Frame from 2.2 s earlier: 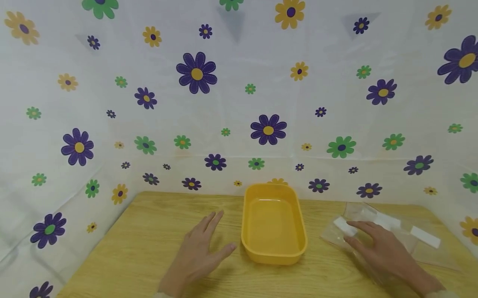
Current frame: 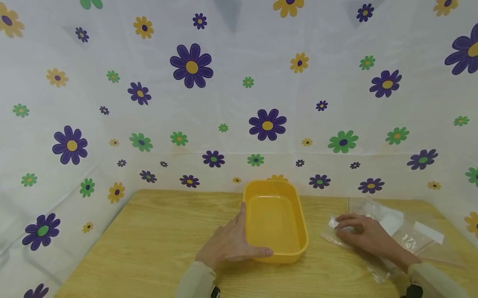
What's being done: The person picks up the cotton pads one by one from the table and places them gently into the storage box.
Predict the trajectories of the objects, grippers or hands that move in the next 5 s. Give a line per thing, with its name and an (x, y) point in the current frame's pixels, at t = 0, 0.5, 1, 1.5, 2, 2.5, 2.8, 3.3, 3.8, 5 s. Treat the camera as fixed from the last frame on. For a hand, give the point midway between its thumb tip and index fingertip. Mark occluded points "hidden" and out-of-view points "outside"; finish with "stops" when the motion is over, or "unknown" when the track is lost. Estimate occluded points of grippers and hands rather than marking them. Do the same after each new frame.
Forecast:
cotton pad in a small clear bag: (336, 228) (336, 230) (331, 219) (314, 214) (297, 211) (284, 213) (279, 216) (281, 233) stops
right hand: (333, 229) (335, 225) (331, 214) (314, 211) (299, 209) (287, 210) (281, 212) (277, 215) (279, 214) (320, 213)

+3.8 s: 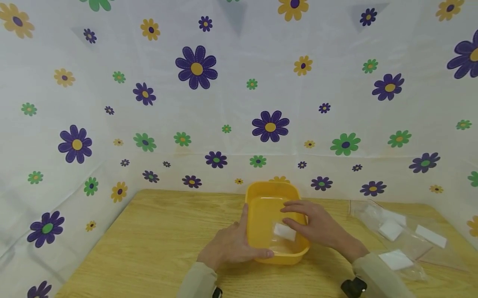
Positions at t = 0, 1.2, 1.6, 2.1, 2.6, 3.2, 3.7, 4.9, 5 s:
cotton pad in a small clear bag: (397, 262) (397, 262) (397, 262) (397, 262) (397, 262) (397, 262) (367, 254) (365, 251) (365, 251)
right hand: (281, 215) (322, 214) (337, 216) (356, 221) (372, 223) (384, 232) (375, 229) (382, 226) (383, 224)

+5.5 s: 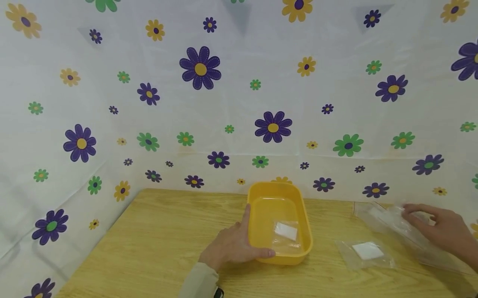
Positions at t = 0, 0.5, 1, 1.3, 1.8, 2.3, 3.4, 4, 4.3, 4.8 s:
cotton pad in a small clear bag: (403, 223) (381, 214) (363, 211) (352, 210) (334, 211) (320, 210) (283, 207) (277, 222) stops
right hand: (396, 211) (378, 205) (361, 203) (349, 203) (331, 205) (319, 201) (283, 200) (279, 207) (280, 205) (288, 208)

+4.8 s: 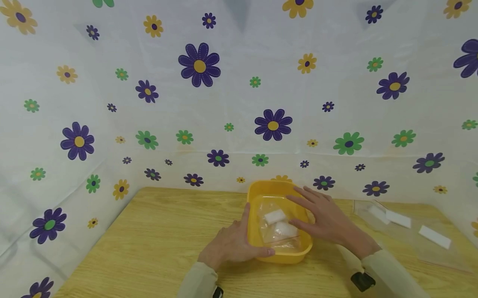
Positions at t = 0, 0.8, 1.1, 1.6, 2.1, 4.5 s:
right hand: (288, 207) (314, 208) (325, 209) (347, 213) (369, 215) (416, 233)

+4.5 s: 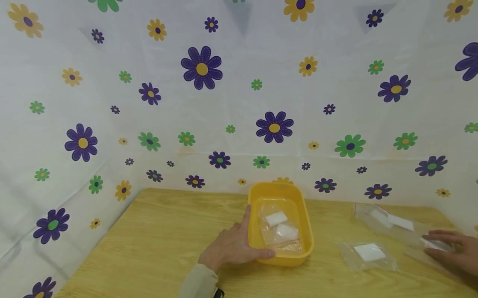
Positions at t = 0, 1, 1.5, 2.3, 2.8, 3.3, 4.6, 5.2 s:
cotton pad in a larger clear bag: (436, 248) (441, 242) (444, 239) (426, 225) (393, 215) (367, 211) (306, 207) (290, 208)

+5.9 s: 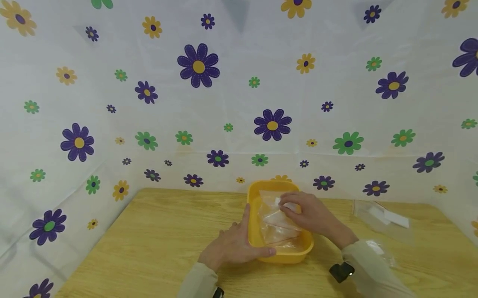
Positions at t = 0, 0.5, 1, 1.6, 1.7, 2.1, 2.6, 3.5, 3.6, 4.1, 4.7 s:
cotton pad in a small clear bag: (378, 251) (378, 251) (378, 251) (378, 251) (378, 251) (378, 251) (378, 251) (378, 251) (367, 251) (370, 246) (368, 243)
right hand: (280, 207) (281, 208) (285, 210) (307, 207) (312, 207) (325, 208) (342, 215) (355, 237) (355, 239) stops

